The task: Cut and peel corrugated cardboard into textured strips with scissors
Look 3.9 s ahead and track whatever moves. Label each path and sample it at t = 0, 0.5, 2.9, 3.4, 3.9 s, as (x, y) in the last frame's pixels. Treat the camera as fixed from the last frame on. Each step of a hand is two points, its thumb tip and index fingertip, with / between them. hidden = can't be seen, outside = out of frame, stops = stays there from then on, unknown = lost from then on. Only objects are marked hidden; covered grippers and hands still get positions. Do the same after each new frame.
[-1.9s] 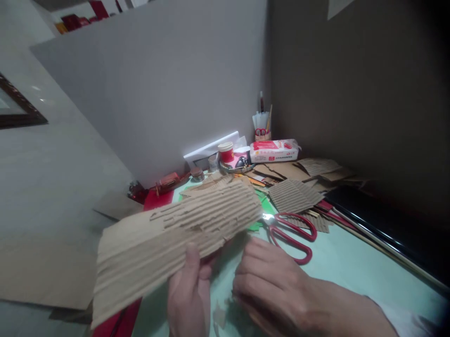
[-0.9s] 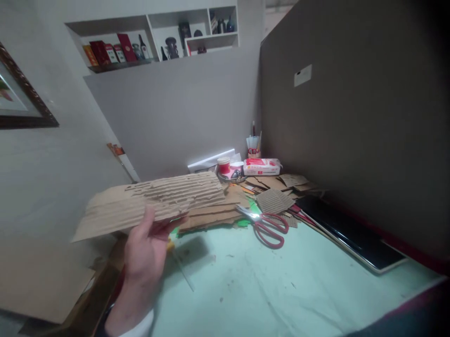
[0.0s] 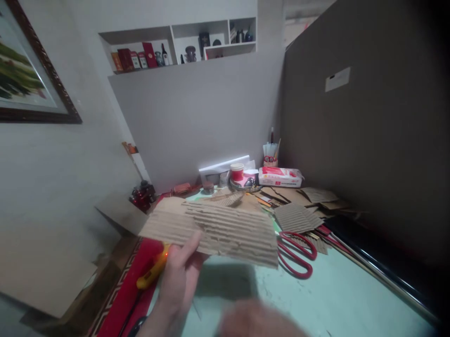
long corrugated cardboard strip: (212, 232) (184, 221) (202, 245) (201, 245) (190, 241)
left hand: (199, 226)/(195, 220) (179, 222)/(178, 209) (213, 256)/(210, 245) unknown

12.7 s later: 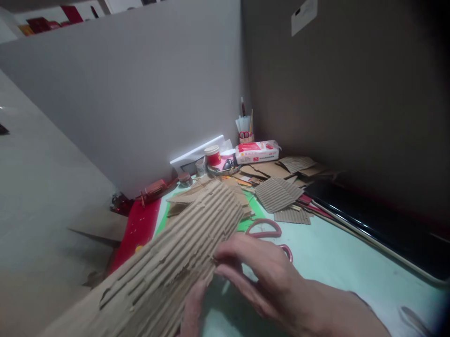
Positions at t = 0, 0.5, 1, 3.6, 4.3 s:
long corrugated cardboard strip: (162, 276) (169, 273) (154, 259) (164, 273) (182, 272)
red-handled scissors: (263, 234) (263, 234) (263, 234) (259, 259) (254, 250)
right hand: (222, 267)/(216, 271) (230, 269)/(218, 285) (240, 231)/(237, 248) (256, 290)/(235, 262) (224, 273)/(230, 255)

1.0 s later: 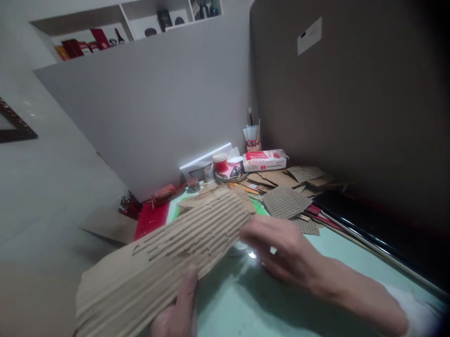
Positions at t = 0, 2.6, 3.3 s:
long corrugated cardboard strip: (165, 260) (176, 273) (193, 274)
red-handled scissors: (255, 253) (268, 267) (263, 257)
left hand: (187, 266)/(186, 262) (161, 248)/(158, 246) (180, 252)/(177, 244)
right hand: (249, 238)/(245, 254) (264, 297)/(243, 269) (233, 277)/(239, 261)

